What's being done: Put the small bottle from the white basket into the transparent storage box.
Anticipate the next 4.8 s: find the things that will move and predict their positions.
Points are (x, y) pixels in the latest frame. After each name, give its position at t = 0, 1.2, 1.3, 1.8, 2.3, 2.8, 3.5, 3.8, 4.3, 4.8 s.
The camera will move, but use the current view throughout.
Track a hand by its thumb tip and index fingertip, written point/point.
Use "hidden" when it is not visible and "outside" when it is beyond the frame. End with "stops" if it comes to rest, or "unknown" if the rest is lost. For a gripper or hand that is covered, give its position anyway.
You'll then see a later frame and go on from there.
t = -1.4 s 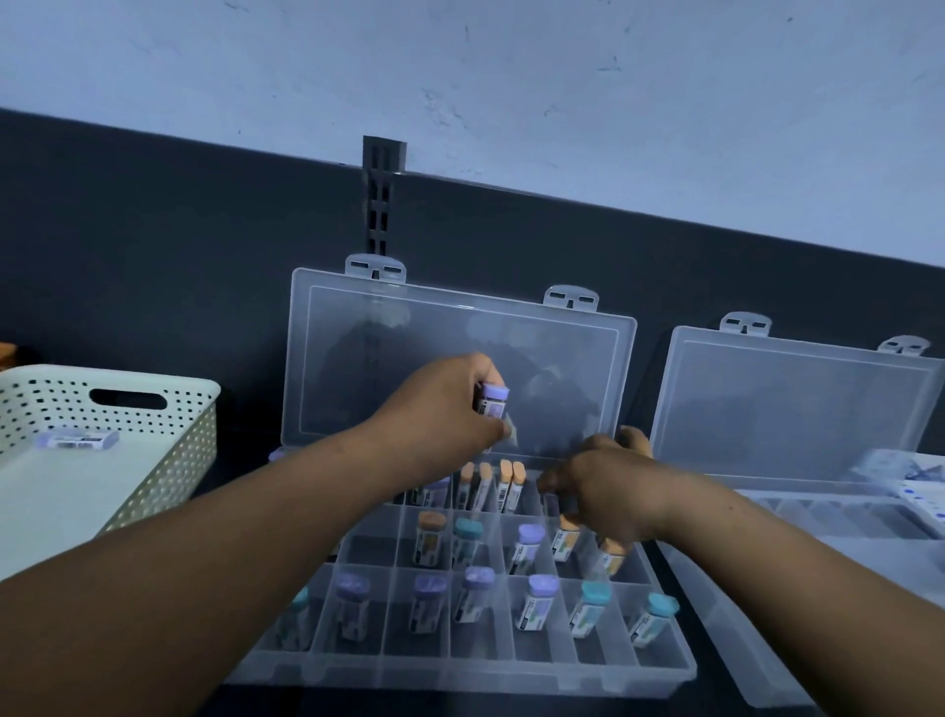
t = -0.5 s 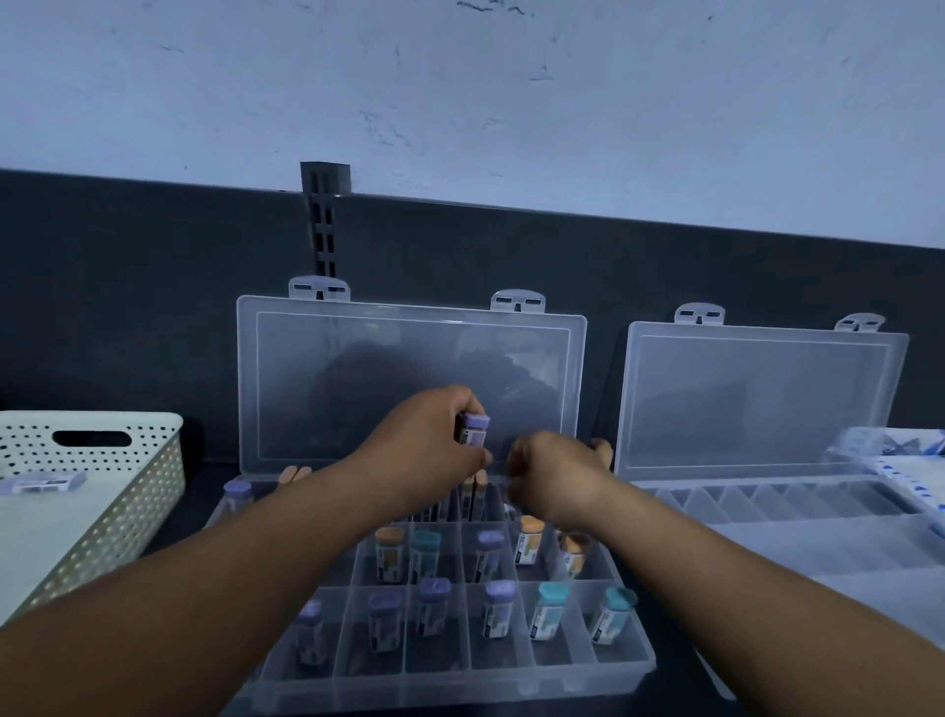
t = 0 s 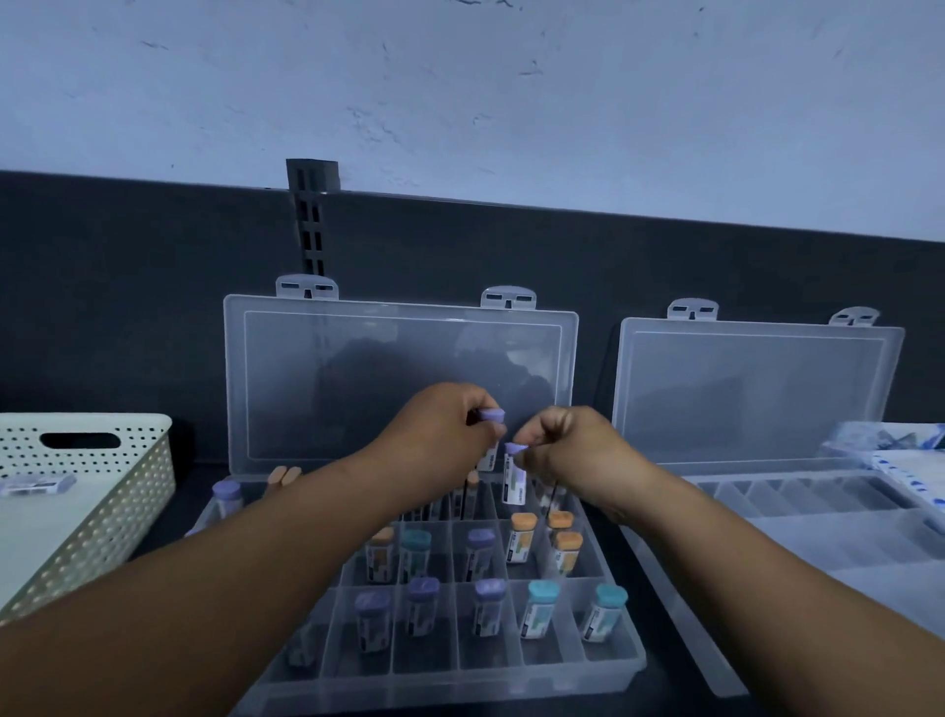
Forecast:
small purple-capped bottle: (490, 433) (513, 474) (512, 478) (501, 485) stops
small purple-capped bottle: (35, 485) (35, 485) (35, 485) (35, 485) (35, 485) (35, 485) (40, 442) (42, 419) (140, 439) (315, 402)
small teal-capped bottle: hidden hidden hidden hidden hidden (112, 551) (112, 551) (110, 548) (184, 477) (260, 405)
left hand: (501, 418)/(500, 431) (511, 478)/(497, 471) (507, 473)/(500, 469) (500, 469)/(483, 460) (334, 429)/(343, 399) outside outside (0, 584)/(70, 513) (65, 510)/(81, 485) (208, 366)/(225, 401)
right hand: (516, 459)/(519, 458) (515, 476)/(511, 476) (513, 475)/(512, 478) (533, 470)/(514, 457) (348, 448)/(342, 427) outside/(3, 420) (9, 493)/(58, 498) (34, 436)/(30, 448) (112, 466)/(119, 456) (307, 399)/(292, 375)

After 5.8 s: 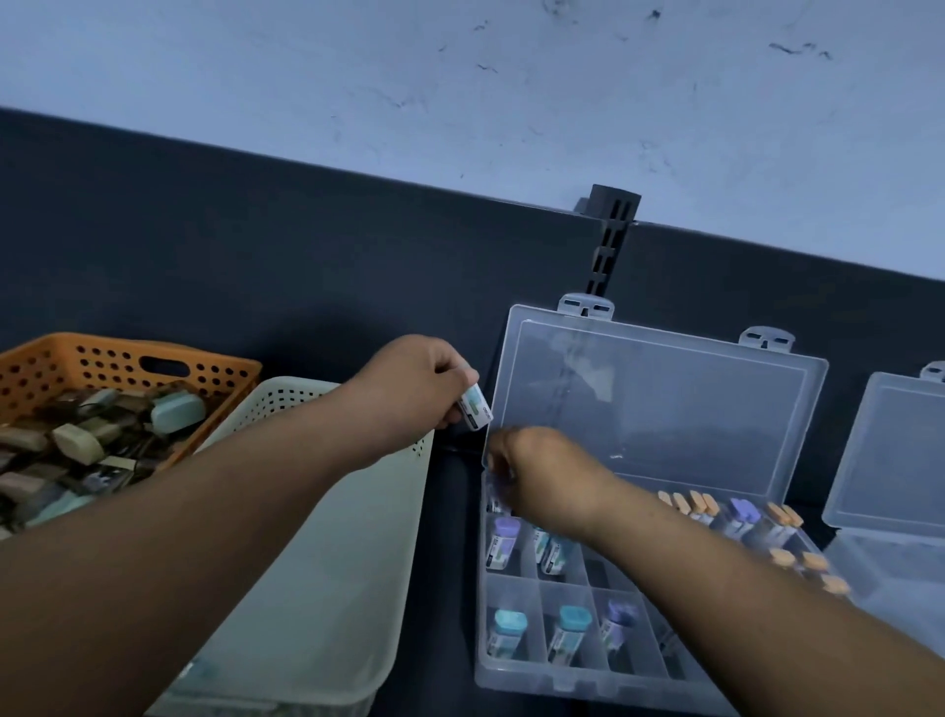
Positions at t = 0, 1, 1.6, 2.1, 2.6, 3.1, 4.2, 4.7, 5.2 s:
small teal-capped bottle: (474, 407) (492, 409) (649, 427) (748, 479) (727, 529) hidden (714, 562) stops
small teal-capped bottle: (191, 579) (191, 579) (191, 579) (191, 579) (191, 579) (191, 579) (191, 579) (191, 579) (187, 558)
left hand: (467, 368)/(475, 391) (486, 386)/(496, 395) (648, 400)/(651, 385) (704, 477)/(705, 475) (692, 545)/(692, 547) (714, 550)/(682, 528) (588, 461)/(570, 435) (253, 452)/(254, 416) (170, 495)/(187, 455)
right hand: (502, 471)/(499, 470) (518, 469)/(514, 453) (645, 425)/(638, 385) (758, 466)/(757, 457) (736, 523)/(713, 507) (712, 545)/(717, 549) (634, 473)/(622, 449) (267, 513)/(256, 462) (149, 590)/(170, 543)

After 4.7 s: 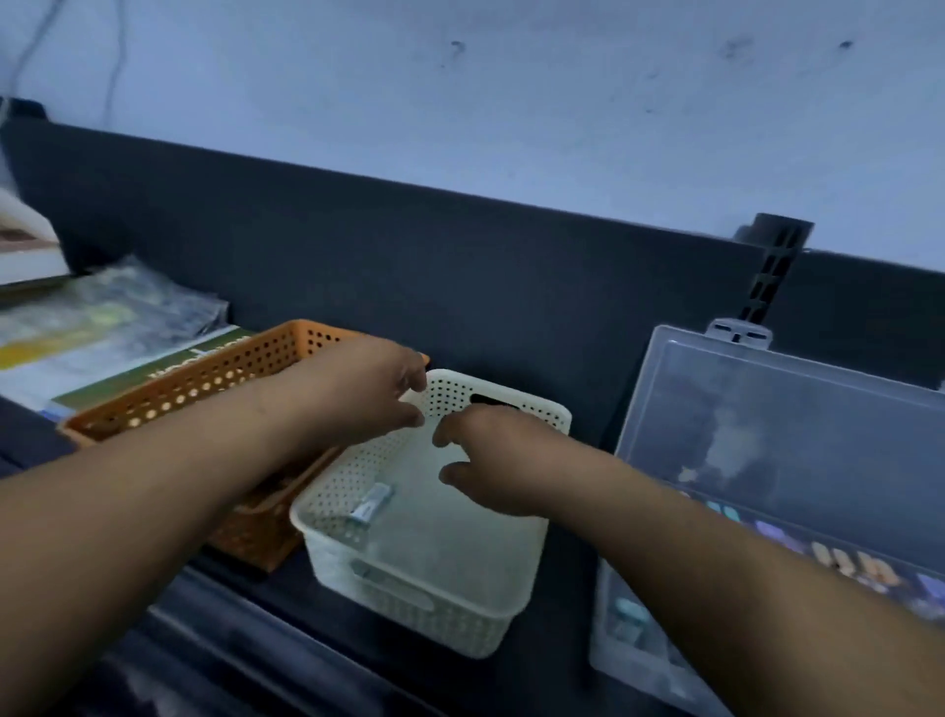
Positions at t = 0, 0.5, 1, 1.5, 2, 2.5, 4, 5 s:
small teal-capped bottle: (369, 506) (360, 490) (453, 472) (474, 470) (573, 439) (847, 469) (693, 629) (681, 636)
small teal-capped bottle: hidden hidden hidden (420, 510) (533, 444) (715, 458) (636, 553) (625, 599)
left hand: (428, 415)/(430, 390) (369, 437)/(380, 413) (365, 547)/(387, 557) (420, 511)/(418, 498) (554, 433)/(560, 436) (765, 459)/(738, 439) (643, 544)/(687, 549) (634, 616)/(660, 593)
right hand: (433, 464)/(425, 426) (344, 506)/(358, 478) (445, 474)/(453, 463) (461, 470)/(469, 459) (573, 431)/(588, 432) (873, 454)/(861, 448) (710, 623)/(675, 603) (687, 621)/(672, 615)

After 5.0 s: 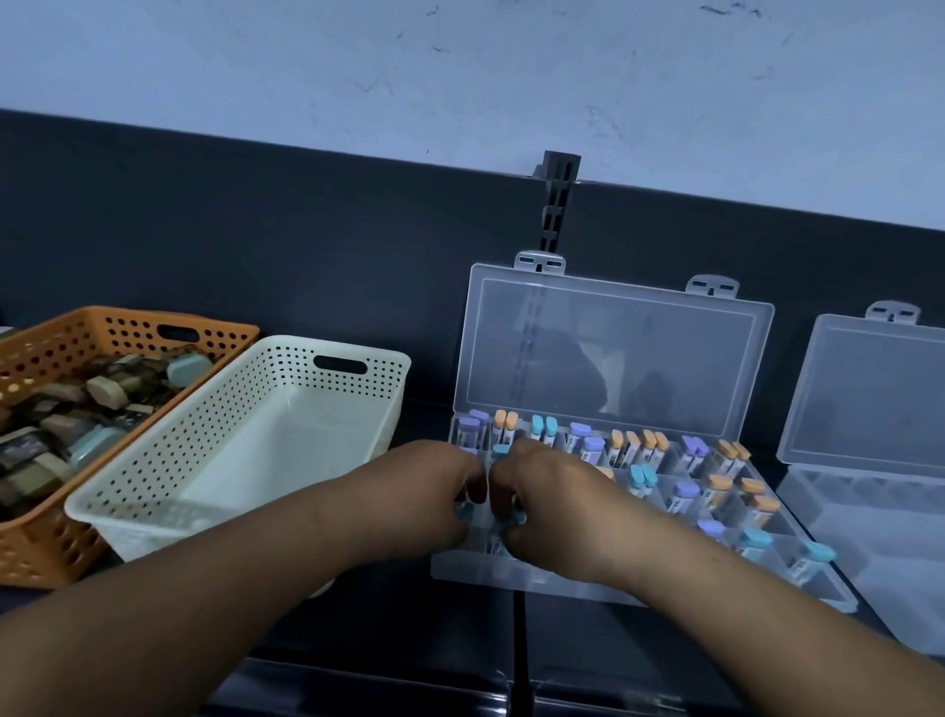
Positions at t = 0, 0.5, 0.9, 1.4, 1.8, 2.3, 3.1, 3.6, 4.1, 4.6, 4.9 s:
left hand: (463, 523)/(488, 498) (455, 506)/(480, 490) (457, 501)/(475, 490) (474, 503)/(480, 487) (476, 504)/(487, 489) (469, 528)/(487, 487) (474, 444)/(466, 453) (474, 435)/(478, 421) (472, 443)/(482, 448) (482, 438)/(499, 433) (492, 447)/(507, 441)
right hand: (504, 515)/(490, 513) (517, 514)/(472, 483) (512, 503)/(486, 492) (493, 504)/(485, 483) (496, 500)/(490, 480) (511, 506)/(497, 465) (547, 451)/(534, 436) (592, 433)/(582, 420) (650, 442)/(638, 430) (566, 467)/(552, 459) (537, 455)/(538, 451)

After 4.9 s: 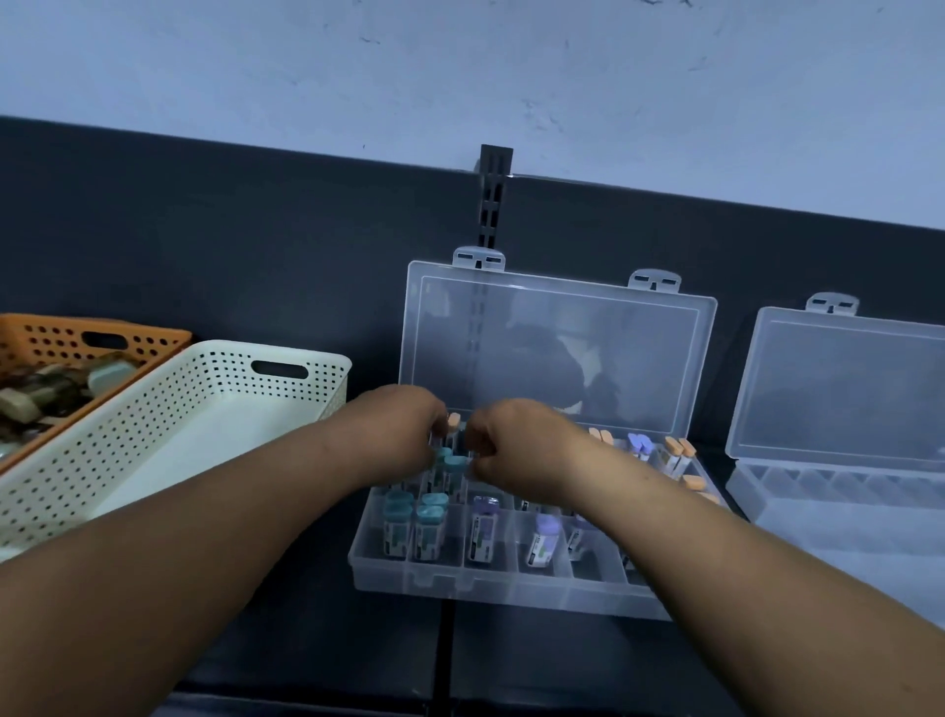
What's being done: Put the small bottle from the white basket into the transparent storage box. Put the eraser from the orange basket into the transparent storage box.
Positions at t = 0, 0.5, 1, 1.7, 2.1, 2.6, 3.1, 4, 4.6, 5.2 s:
small teal-capped bottle: (455, 473) (482, 418) (481, 470) (484, 475) (484, 475) (484, 475) (484, 475) (484, 475) hidden hidden
left hand: (427, 451)/(444, 444) (428, 452)/(447, 450) (430, 450)/(445, 452) (503, 426)/(505, 418) (574, 459)/(582, 446) (573, 452)/(576, 439) (596, 523)/(571, 519) (507, 417)/(506, 399) (209, 402)/(203, 392) outside
right hand: (470, 459)/(473, 455) (492, 405)/(508, 410) (488, 454)/(494, 451) (633, 418)/(632, 415) (635, 489)/(628, 477) (620, 477)/(619, 478) (610, 487)/(609, 480) (580, 428)/(562, 426) (310, 422)/(303, 417) outside/(7, 422)

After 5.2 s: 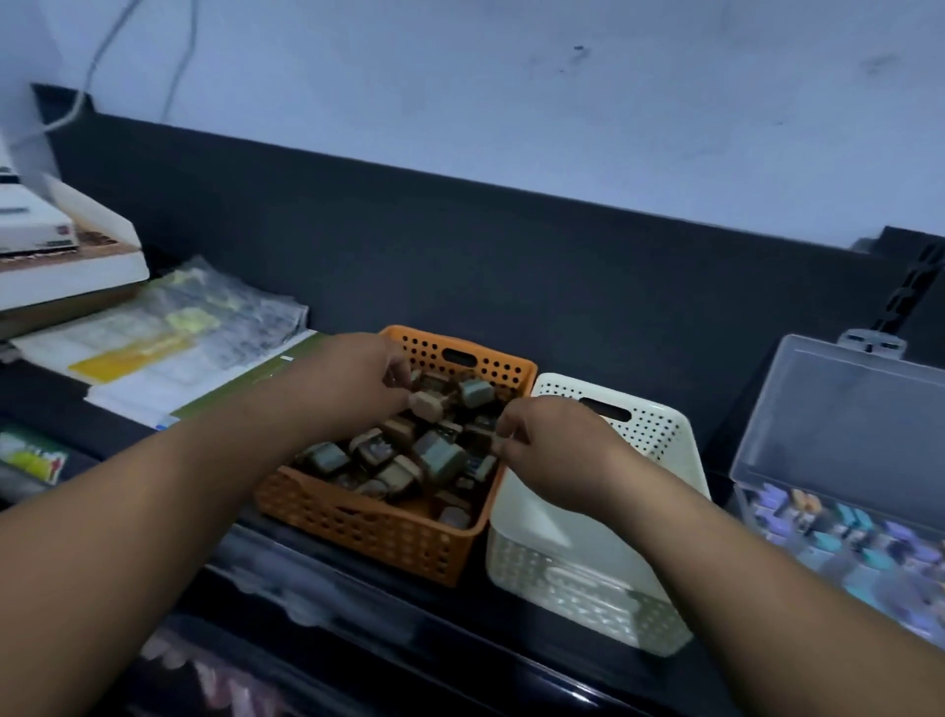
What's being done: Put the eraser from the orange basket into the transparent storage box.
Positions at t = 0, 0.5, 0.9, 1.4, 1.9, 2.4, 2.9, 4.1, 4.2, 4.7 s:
brown cased eraser: hidden hidden hidden (427, 345) outside outside outside outside outside outside
pale green cased eraser: (439, 455) (439, 455) (428, 449) (503, 370) outside hidden outside outside outside outside
left hand: (416, 394)/(411, 387) (350, 404)/(345, 370) (366, 426)/(374, 427) (448, 339)/(467, 339) outside outside outside outside outside outside
right hand: (493, 434)/(495, 435) (433, 431)/(453, 431) (427, 452)/(432, 433) (487, 375)/(495, 360) outside unknown

